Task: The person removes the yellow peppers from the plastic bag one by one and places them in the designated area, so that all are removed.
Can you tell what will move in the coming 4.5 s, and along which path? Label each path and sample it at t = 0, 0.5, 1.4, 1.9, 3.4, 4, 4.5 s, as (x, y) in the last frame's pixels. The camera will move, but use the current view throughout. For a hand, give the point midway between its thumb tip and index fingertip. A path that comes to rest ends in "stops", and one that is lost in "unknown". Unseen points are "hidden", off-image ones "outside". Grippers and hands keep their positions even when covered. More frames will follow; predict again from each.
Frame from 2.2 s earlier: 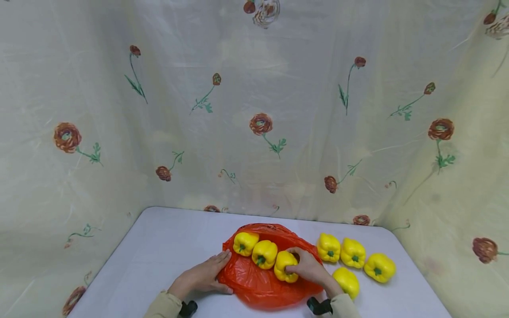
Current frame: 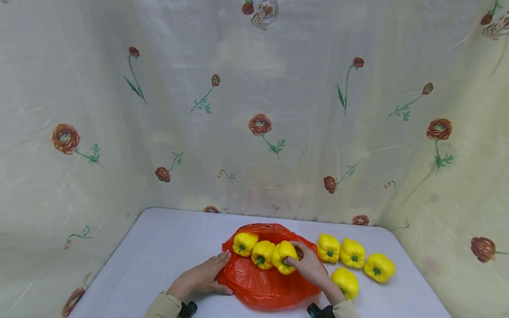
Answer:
yellow bell pepper: (285, 258) (285, 259) (297, 256) (316, 259) (373, 282) (374, 293) (371, 293)
right hand: (289, 245) (290, 246) (301, 242) (319, 246) (371, 265) (372, 276) (367, 278)

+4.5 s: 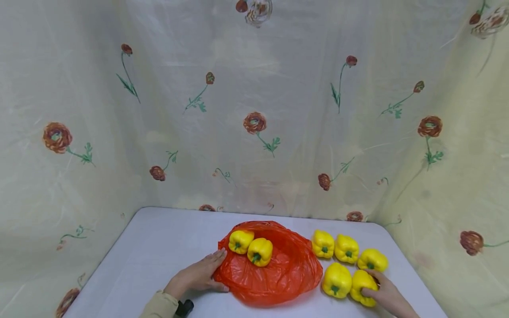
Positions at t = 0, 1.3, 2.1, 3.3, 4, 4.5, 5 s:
right hand: (361, 273) (362, 252) (335, 229) (287, 221) (272, 230) (267, 236) (265, 245)

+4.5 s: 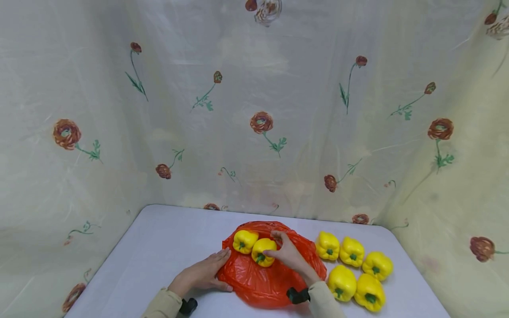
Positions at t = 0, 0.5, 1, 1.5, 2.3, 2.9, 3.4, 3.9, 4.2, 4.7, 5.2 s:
yellow bell pepper: (264, 253) (263, 256) (263, 256) (263, 257) (262, 258) (262, 258) (267, 261) (278, 262) (289, 260) (316, 255) (345, 251)
right hand: (272, 236) (269, 245) (269, 247) (269, 247) (267, 247) (268, 246) (272, 250) (282, 250) (292, 248) (318, 243) (345, 240)

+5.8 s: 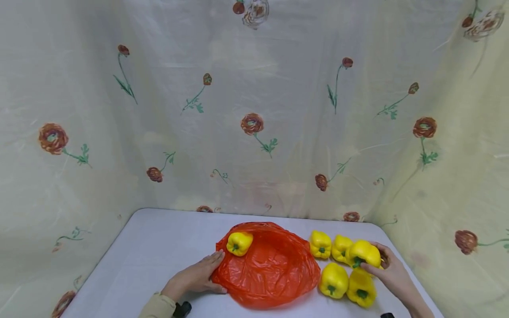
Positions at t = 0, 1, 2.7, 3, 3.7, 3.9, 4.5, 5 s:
yellow bell pepper: (363, 256) (392, 281) (391, 295) stops
right hand: (363, 246) (390, 270) (394, 277) unknown

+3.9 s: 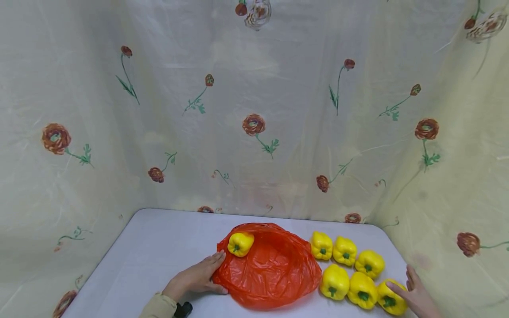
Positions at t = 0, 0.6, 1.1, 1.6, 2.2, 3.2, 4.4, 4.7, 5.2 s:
right hand: (394, 266) (383, 254) (359, 246) (336, 239) (309, 233) (270, 224) (250, 230) stops

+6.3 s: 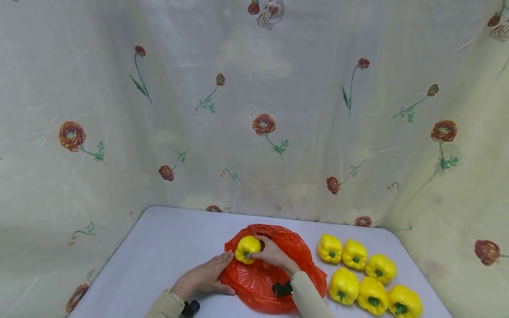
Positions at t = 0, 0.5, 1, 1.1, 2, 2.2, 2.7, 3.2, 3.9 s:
yellow bell pepper: (247, 250) (250, 250) (253, 250) (254, 249) (266, 251) (273, 251) (290, 254) (308, 256) (343, 256)
right hand: (257, 240) (257, 240) (260, 240) (261, 240) (273, 240) (279, 241) (295, 245) (311, 245) (344, 246)

